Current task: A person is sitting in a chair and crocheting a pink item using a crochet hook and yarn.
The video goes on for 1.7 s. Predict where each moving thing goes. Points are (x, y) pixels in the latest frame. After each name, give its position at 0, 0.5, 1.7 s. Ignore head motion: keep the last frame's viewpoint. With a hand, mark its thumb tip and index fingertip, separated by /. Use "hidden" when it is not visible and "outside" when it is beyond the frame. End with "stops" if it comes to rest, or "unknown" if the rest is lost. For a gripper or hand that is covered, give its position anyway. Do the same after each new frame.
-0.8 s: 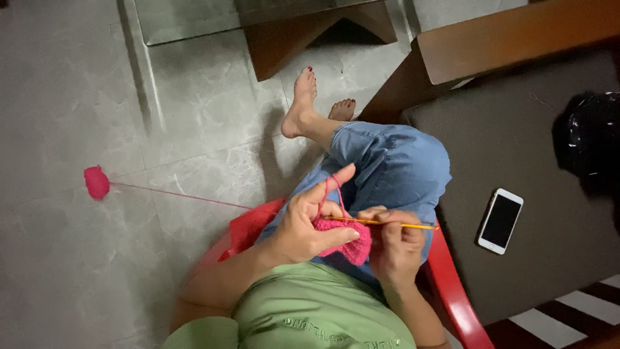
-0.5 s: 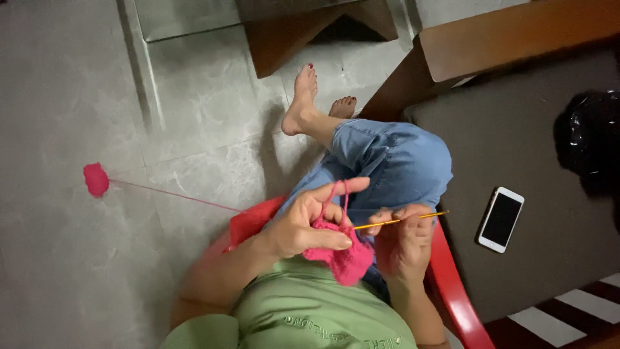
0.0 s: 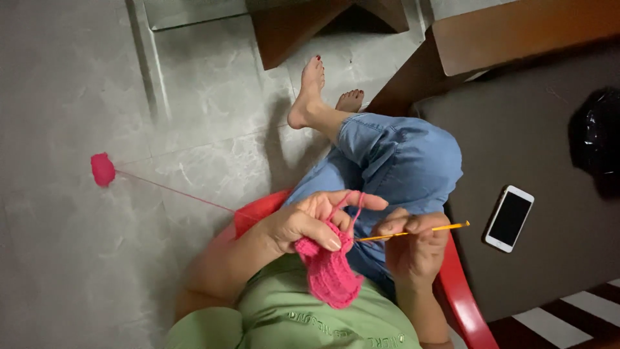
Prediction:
orange crochet hook: (409, 233) (390, 226) (410, 225)
pink crocheted piece: (329, 266) (356, 236) (360, 241)
left hand: (333, 247)/(379, 207) (367, 226)/(363, 179) (362, 236)/(364, 170)
right hand: (422, 236)/(412, 231) (393, 226)/(383, 222) (431, 226)/(413, 221)

